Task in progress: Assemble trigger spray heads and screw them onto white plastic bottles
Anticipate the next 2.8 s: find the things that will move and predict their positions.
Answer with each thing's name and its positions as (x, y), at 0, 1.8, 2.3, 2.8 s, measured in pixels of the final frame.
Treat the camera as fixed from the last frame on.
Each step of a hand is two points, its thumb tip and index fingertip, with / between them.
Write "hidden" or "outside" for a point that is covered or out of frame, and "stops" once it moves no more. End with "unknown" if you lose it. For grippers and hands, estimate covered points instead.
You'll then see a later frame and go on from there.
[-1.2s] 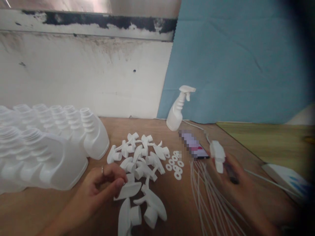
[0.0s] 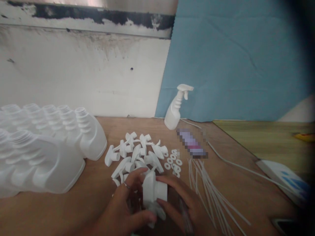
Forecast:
white trigger spray head: (153, 191) (136, 184) (135, 190) (132, 184)
metal pick tool with dark handle: (185, 213) (167, 204) (176, 206) (173, 201)
left hand: (152, 214)/(146, 172) (137, 184)/(135, 172) (139, 177)/(144, 180) (133, 168)/(139, 178)
right hand: (160, 198)/(156, 181) (172, 212)/(166, 202) (180, 196)/(181, 214) (176, 197)/(173, 211)

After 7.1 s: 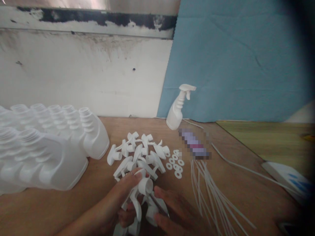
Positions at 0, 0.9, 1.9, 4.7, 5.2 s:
white trigger spray head: (140, 189) (130, 175) (133, 185) (129, 193) (129, 193)
white trigger spray head: (187, 88) (187, 88) (187, 88) (222, 141) (216, 144)
metal pick tool with dark handle: (163, 211) (174, 192) (227, 178) (251, 196) (235, 186)
thin white dip tube: hidden hidden hidden (246, 207) (228, 205)
left hand: (141, 171)/(146, 185) (131, 172)/(130, 161) (132, 171)/(135, 160) unknown
right hand: (166, 232)/(154, 216) (182, 206)/(170, 198) (217, 164)/(204, 171) (226, 152)/(228, 148) (217, 150)/(226, 163)

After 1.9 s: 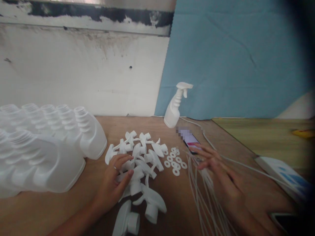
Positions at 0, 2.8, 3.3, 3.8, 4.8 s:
white plastic bottle: (172, 113) hidden hidden (68, 167) (68, 167)
white trigger spray head: (132, 184) (127, 193) stops
white trigger spray head: (184, 87) (218, 138) (213, 141) (207, 142) (155, 202)
metal pick tool with dark handle: (224, 174) (246, 191) (231, 181) (220, 177) (200, 204)
thin white dip tube: hidden (241, 201) (224, 200) (207, 188) hidden
right hand: (214, 161)/(202, 168) (222, 148)/(224, 145) (214, 147)/(222, 160) (210, 147)/(203, 150) (177, 184)/(168, 195)

